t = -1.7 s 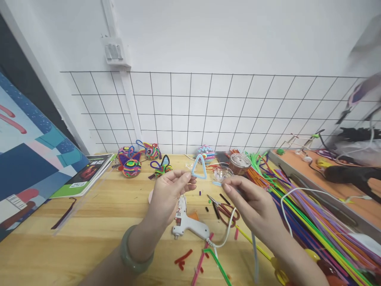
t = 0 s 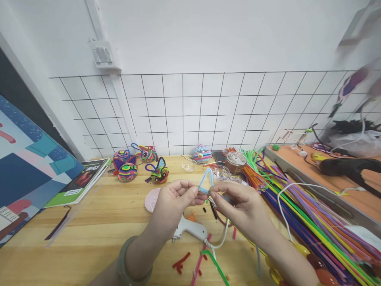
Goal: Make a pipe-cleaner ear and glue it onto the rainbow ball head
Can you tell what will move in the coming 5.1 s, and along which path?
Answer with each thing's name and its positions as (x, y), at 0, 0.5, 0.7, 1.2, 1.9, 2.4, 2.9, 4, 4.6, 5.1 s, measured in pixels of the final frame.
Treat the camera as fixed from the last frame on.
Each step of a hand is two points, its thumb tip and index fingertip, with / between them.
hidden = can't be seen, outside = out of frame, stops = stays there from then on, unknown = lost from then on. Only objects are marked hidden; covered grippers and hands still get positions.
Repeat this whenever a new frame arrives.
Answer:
long light blue pipe cleaner: (258, 250) (259, 251) (260, 252) (261, 253) (261, 254) (261, 255) stops

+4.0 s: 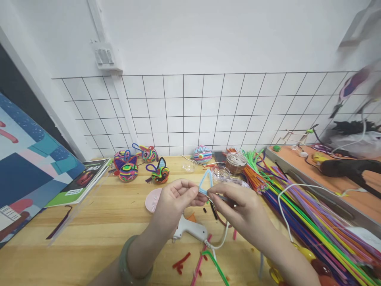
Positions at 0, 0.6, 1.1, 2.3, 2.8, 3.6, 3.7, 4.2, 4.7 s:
long light blue pipe cleaner: (261, 256) (263, 256) (264, 257) (264, 260) (263, 258) (269, 251) (269, 252) (269, 259) (267, 249)
left hand: (203, 188)/(199, 190) (202, 188)/(200, 190) (202, 188)/(199, 191) (209, 195)/(196, 190) (207, 193)/(195, 188) (206, 197)/(196, 188) (207, 198)/(196, 187) (206, 195)/(195, 181) (207, 195)/(196, 178)
right hand: (213, 196)/(208, 199) (214, 196)/(208, 199) (214, 196)/(209, 199) (212, 197)/(207, 201) (213, 196)/(210, 194) (210, 201)/(211, 207) (210, 201)/(212, 207) (208, 200)/(211, 205) (213, 192)/(218, 200)

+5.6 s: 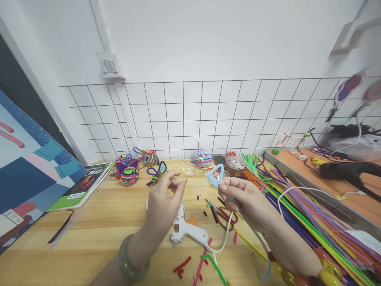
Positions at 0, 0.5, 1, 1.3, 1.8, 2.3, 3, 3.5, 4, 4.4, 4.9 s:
light blue pipe-cleaner triangle: (215, 175) (214, 175) (203, 185) (201, 186) (202, 187) (204, 188) (210, 190) (210, 191) (206, 190) (209, 189) (205, 190)
long light blue pipe cleaner: (258, 237) (257, 236) (251, 245) (247, 242) (247, 240) (246, 239) (246, 241) (244, 237) (242, 234) (251, 237) (240, 223)
left hand: (183, 183)/(182, 176) (187, 189)/(190, 183) (199, 203)/(207, 197) (196, 203)/(205, 198) (196, 204)/(205, 198) (196, 199)/(205, 197) (202, 203)/(208, 203) (205, 204)/(208, 202) (204, 195)/(202, 191) (207, 196)/(204, 190) (202, 191)/(200, 192)
right hand: (218, 187)/(224, 197) (216, 186)/(222, 195) (204, 197)/(210, 206) (206, 199)/(207, 203) (207, 201)/(208, 206) (207, 201)/(208, 205) (205, 202)/(211, 204) (207, 201)/(216, 196) (206, 196)/(208, 197) (207, 193)/(216, 207) (209, 192)/(219, 214)

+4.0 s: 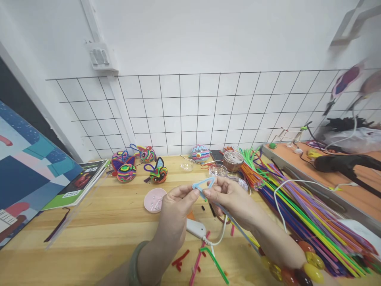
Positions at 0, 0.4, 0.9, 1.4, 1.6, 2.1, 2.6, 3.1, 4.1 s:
long light blue pipe cleaner: (239, 228) (248, 231) (237, 218) (247, 230) (248, 230) (248, 231) (240, 222) (246, 229) hidden
left hand: (202, 191)/(200, 187) (204, 192)/(201, 186) (199, 186)/(198, 188) (199, 186)/(197, 187) (200, 187)/(199, 188) (198, 185)/(201, 190) (198, 188)/(197, 194) (201, 188)/(199, 195) (202, 189)/(202, 198)
right hand: (203, 192)/(206, 192) (205, 189)/(213, 202) (206, 187)/(216, 209) (203, 193)/(213, 211) (203, 193)/(215, 210) (205, 194)/(212, 207) (205, 188)/(216, 211) (203, 195)/(211, 207) (204, 194)/(214, 208)

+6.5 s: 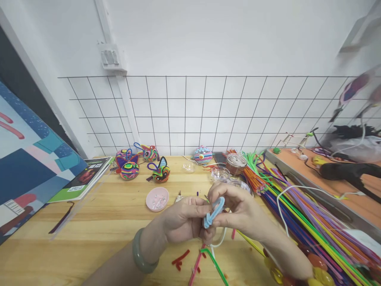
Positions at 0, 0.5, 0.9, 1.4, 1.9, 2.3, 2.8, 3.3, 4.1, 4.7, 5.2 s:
light blue pipe-cleaner triangle: (214, 211) (215, 192) (210, 189) (206, 186) (209, 187) (210, 188) (208, 187) (200, 185) (203, 186) stops
long light blue pipe cleaner: (243, 237) (255, 234) (250, 232) hidden hidden hidden hidden hidden (241, 233) (241, 234) (240, 230)
left hand: (211, 208)/(212, 222) (206, 186)/(206, 190) (208, 195)/(214, 194) (203, 191)/(209, 189) (207, 194)/(213, 193) (208, 195)/(214, 192) (210, 193)/(214, 194) (199, 181)/(201, 187) (199, 182)/(203, 189) (204, 187)/(201, 192) (198, 180)/(204, 190)
right hand: (209, 222)/(214, 206) (212, 195)/(215, 195) (209, 191)/(210, 190) (206, 193)/(206, 200) (207, 193)/(206, 200) (207, 194)/(208, 201) (206, 191)/(208, 200) (206, 191)/(207, 195) (203, 190)/(209, 204) (202, 193)/(209, 204) (205, 189)/(212, 202)

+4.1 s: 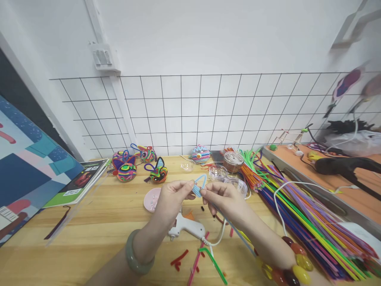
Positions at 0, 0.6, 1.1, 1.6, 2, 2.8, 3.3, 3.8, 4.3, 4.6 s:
light blue pipe-cleaner triangle: (199, 185) (198, 186) (200, 185) (201, 185) (197, 183) (198, 184) (199, 187) (205, 196) (211, 211) (211, 216)
long light blue pipe cleaner: (237, 231) (238, 232) (236, 228) (235, 228) (231, 225) (232, 227) (240, 233) hidden hidden hidden
left hand: (195, 182)/(199, 188) (200, 187)/(198, 192) (194, 180)/(200, 190) (200, 187)/(201, 193) (196, 183)/(197, 188) (195, 182)/(196, 188) (197, 186)/(198, 192) (202, 194)/(204, 199) (207, 209)/(207, 214) (204, 214)/(206, 215)
right hand: (199, 189)/(205, 203) (198, 192)/(205, 204) (201, 189)/(209, 202) (199, 192)/(206, 201) (198, 192)/(202, 200) (197, 195)/(199, 196) (199, 199)/(200, 200) (201, 208)/(205, 209) (202, 217)/(210, 205) (204, 220)/(204, 216)

